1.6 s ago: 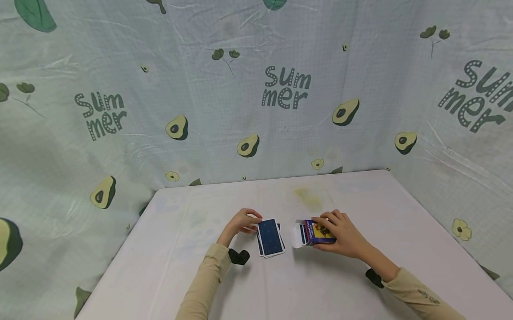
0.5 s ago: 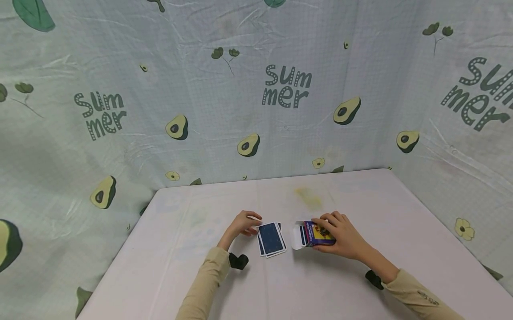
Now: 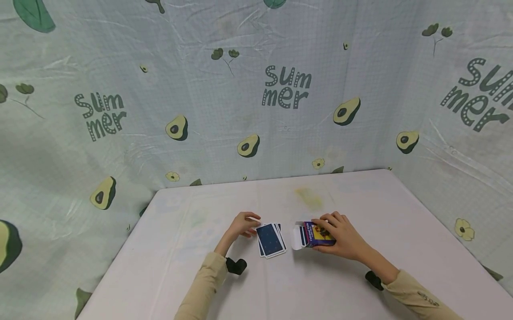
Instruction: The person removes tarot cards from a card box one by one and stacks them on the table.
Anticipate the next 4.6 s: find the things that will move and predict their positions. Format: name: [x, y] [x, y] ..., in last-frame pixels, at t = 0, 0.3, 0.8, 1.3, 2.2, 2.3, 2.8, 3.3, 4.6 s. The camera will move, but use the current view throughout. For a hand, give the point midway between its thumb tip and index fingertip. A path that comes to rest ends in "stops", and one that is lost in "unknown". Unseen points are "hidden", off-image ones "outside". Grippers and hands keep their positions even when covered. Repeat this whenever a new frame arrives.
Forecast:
left hand: [256, 221] [255, 223] [260, 226] [267, 231] [288, 234] [289, 235] [293, 236] [296, 236] [292, 237]

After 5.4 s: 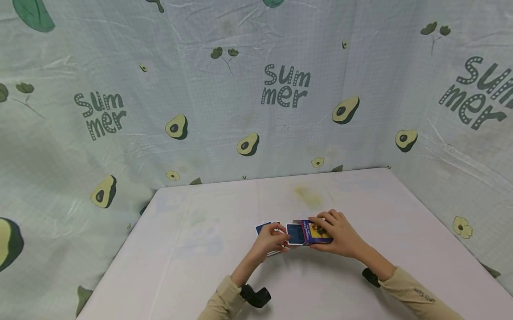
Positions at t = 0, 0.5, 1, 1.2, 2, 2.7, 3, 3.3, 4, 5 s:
blue-backed tarot card: [295, 234] [290, 231] [286, 231] [285, 231] [278, 228] [263, 231] [263, 235] stops
left hand: [286, 235] [277, 233] [273, 232] [271, 230] [259, 219] stops

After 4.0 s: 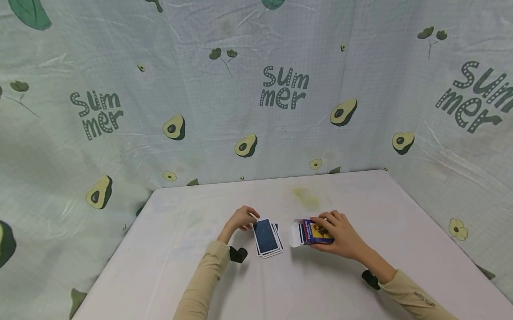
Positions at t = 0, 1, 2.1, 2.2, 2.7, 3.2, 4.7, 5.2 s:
left hand: [255, 219] [255, 219] [265, 232] [267, 234] [273, 234] [287, 234] [291, 235] [290, 237]

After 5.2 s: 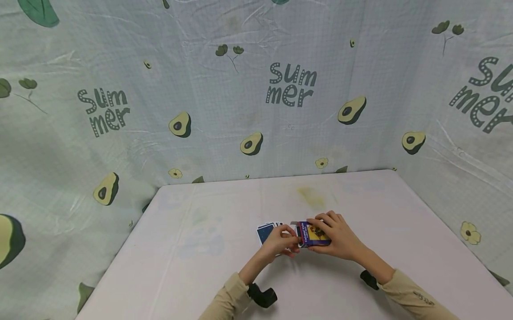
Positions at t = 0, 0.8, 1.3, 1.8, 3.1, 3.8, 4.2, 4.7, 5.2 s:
blue-backed tarot card: [299, 235] [297, 236] [296, 236] [295, 237] [291, 235] [290, 234] [287, 233] [280, 228] [274, 229]
left hand: [295, 237] [291, 238] [289, 238] [285, 238] [273, 235] [269, 230] [266, 227] [260, 220] [257, 218]

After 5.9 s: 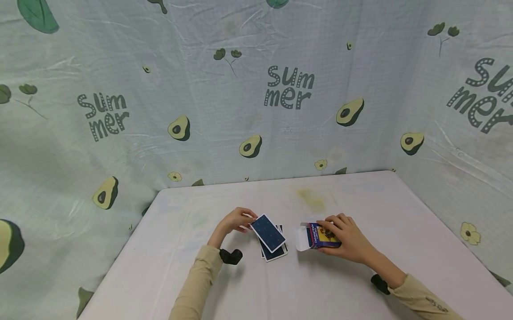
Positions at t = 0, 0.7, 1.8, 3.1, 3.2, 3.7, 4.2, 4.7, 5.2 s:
left hand: [254, 219] [256, 222] [259, 222] [269, 229] [271, 230] [286, 235] [292, 236] [295, 239] [296, 239]

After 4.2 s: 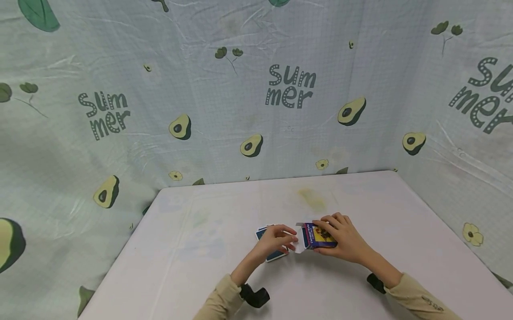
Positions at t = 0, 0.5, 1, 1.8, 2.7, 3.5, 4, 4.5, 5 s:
left hand: [293, 236] [296, 238] [297, 238] [295, 241] [291, 239] [286, 238] [281, 238] [277, 236] [275, 236]

